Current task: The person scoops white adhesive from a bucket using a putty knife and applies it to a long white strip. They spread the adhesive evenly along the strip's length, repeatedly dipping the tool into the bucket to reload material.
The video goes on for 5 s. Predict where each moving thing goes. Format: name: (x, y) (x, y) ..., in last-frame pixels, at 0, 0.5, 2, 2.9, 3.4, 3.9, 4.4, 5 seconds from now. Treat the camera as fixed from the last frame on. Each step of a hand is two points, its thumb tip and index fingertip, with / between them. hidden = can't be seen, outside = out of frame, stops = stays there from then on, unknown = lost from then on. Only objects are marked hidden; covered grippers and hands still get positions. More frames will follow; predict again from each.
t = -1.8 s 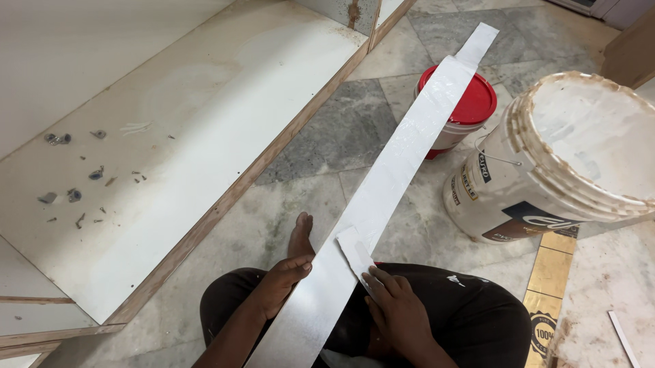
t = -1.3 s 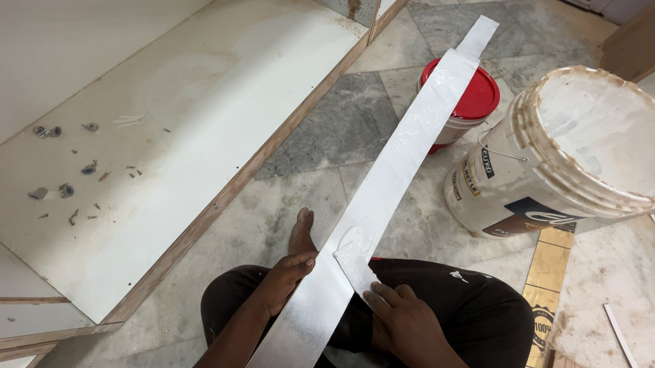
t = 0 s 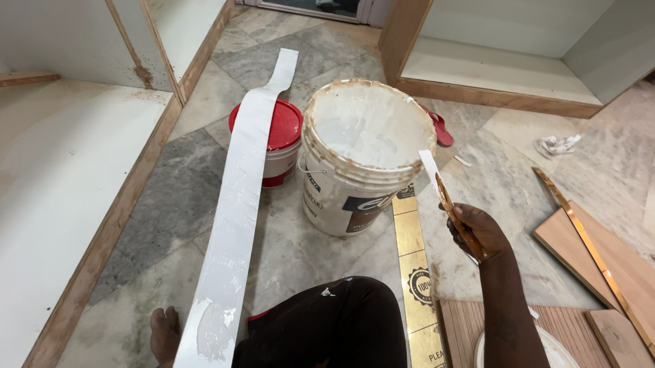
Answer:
long white strip: (238, 192) (233, 200) (219, 219) (212, 216) (222, 216) stops
gold putty knife: (450, 206) (445, 215) (199, 332) (198, 321) (250, 260) (226, 348) (228, 310) (198, 299)
left hand: (155, 312)/(161, 308) (166, 332)/(172, 319) outside/(189, 341) outside outside outside outside/(197, 365) outside/(198, 360)
right hand: (459, 207)/(448, 213) (457, 237)/(447, 220) (240, 335)/(206, 327) (244, 318)/(207, 319) (274, 275)/(263, 260) (267, 357)/(232, 345) (270, 321)/(237, 307) (244, 307)/(213, 296)

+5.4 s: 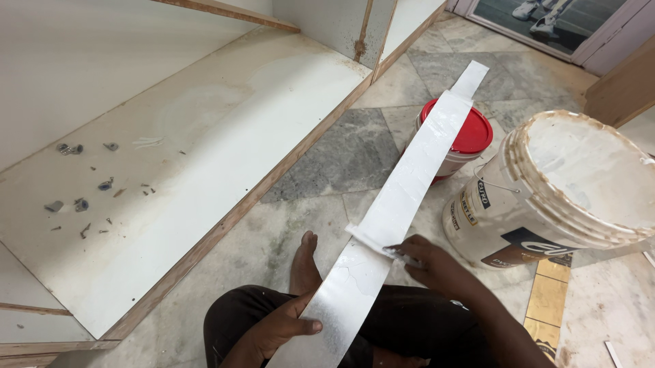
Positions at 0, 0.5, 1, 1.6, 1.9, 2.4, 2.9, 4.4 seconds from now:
long white strip: (401, 194) (401, 197) (393, 199) (398, 207) stops
gold putty knife: (385, 248) (382, 271) (393, 337) (382, 292) (351, 306) (377, 281) (399, 289) (363, 326)
left hand: (320, 321)/(329, 295) (321, 318)/(329, 293) (315, 322)/(319, 297) (295, 344)/(311, 326) (297, 347)/(314, 325) (295, 347)/(315, 325) (293, 332)/(312, 326) (292, 327)/(311, 318)
right hand: (408, 269)/(391, 250) (397, 304)/(386, 274) (419, 355)/(408, 330) (402, 323)/(395, 299) (380, 341)/(355, 310) (408, 307)/(383, 281) (416, 311)/(397, 281) (393, 366)/(369, 334)

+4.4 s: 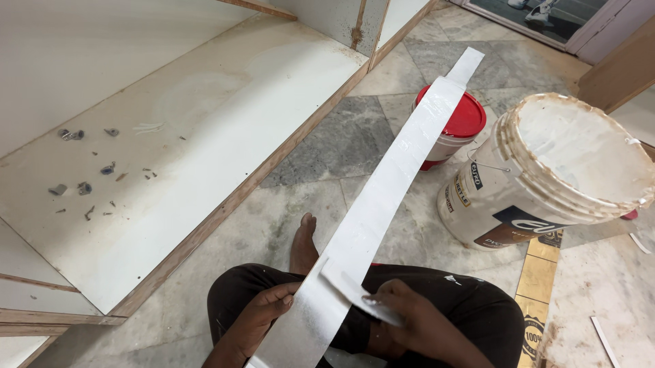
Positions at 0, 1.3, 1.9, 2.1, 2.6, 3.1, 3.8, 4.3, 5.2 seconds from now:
gold putty knife: (358, 293) (394, 230) (344, 283) (354, 293) (363, 306) (397, 257) (362, 277) (334, 275) (373, 245)
right hand: (385, 329)/(364, 301) (409, 257)/(405, 236) (377, 320)/(355, 291) (383, 318)/(368, 292) (387, 337)/(384, 318) (411, 287)/(405, 262) (392, 311)/(366, 277) (361, 306)/(347, 283) (402, 273)/(378, 248)

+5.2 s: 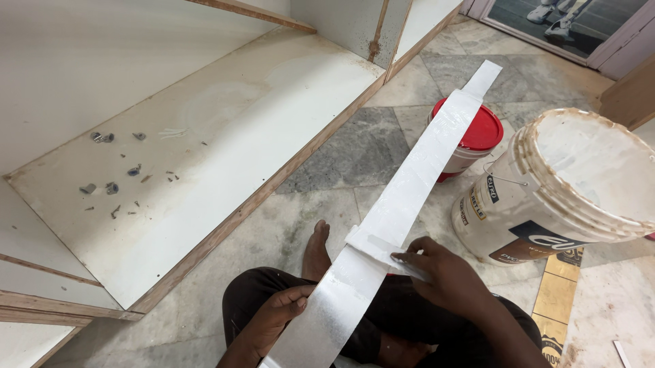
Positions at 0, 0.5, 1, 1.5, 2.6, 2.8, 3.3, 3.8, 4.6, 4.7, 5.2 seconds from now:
long white strip: (406, 192) (406, 191) (409, 187) (424, 179) (497, 165) (603, 118) stops
gold putty knife: (386, 255) (382, 238) (358, 308) (420, 266) (604, 328) (617, 339) outside outside hidden hidden hidden
large white adhesive bucket: (558, 189) (558, 189) (558, 189) (558, 189) (558, 189) (550, 198) (536, 196) (573, 260) (607, 301) (609, 301) (611, 306)
left hand: (307, 299)/(323, 293) (305, 297)/(321, 292) (303, 294)/(319, 293) (315, 280)/(327, 281) (412, 208)/(402, 190) (516, 168)/(495, 157) (527, 172)/(517, 153) (580, 223)/(561, 197) (637, 235)/(639, 214) (640, 235)/(643, 215) (653, 244)/outside
right hand: (414, 283)/(391, 257) (410, 269)/(390, 243) (394, 332)/(367, 307) (435, 303)/(428, 281) (610, 351)/(594, 318) outside/(615, 335) outside outside (574, 252)/(580, 246) (561, 254)/(561, 252) (549, 228)/(551, 222)

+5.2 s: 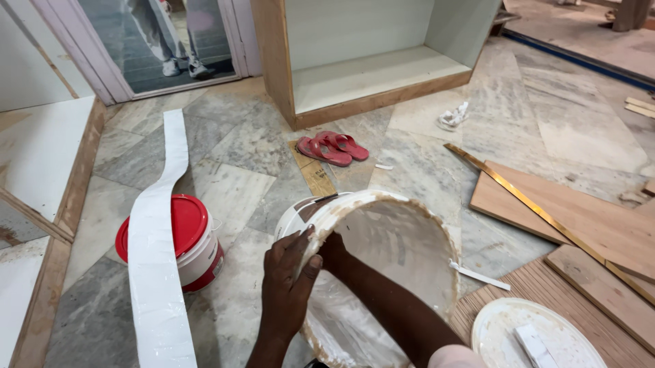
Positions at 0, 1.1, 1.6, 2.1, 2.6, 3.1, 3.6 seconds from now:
gold putty knife: hidden (346, 237) (335, 287) (339, 285) (338, 285) (333, 278) (333, 274)
large white adhesive bucket: (370, 278) (374, 278) (366, 271) (369, 267) (361, 266) (365, 263) (359, 267)
left hand: (320, 258)/(312, 232) (327, 256)/(318, 229) (323, 257)/(315, 230) (325, 255)/(317, 229) (323, 264)/(312, 235) (317, 263)/(310, 238) (329, 280)/(316, 251)
right hand: (303, 247)/(302, 238) (344, 243)/(342, 238) (309, 271)/(311, 278) (315, 272)/(317, 288) (315, 268)/(315, 277) (310, 265)/(309, 271) (316, 258)/(312, 260)

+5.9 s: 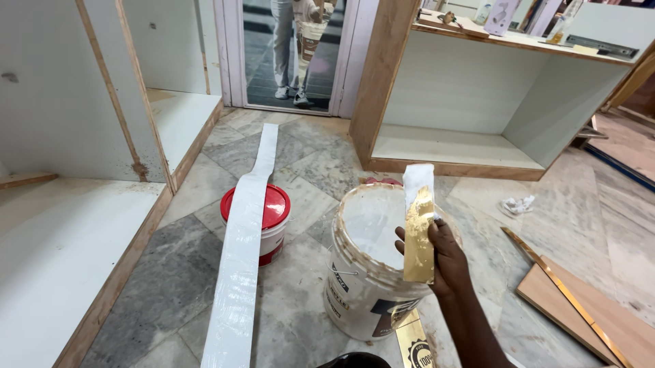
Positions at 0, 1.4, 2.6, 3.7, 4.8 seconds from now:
long white strip: (241, 245) (215, 328) (217, 310) (216, 314) (214, 317)
gold putty knife: (419, 222) outside outside outside outside
left hand: (187, 349)/(174, 347) outside outside outside outside
right hand: (435, 228)/(425, 217) outside outside outside outside

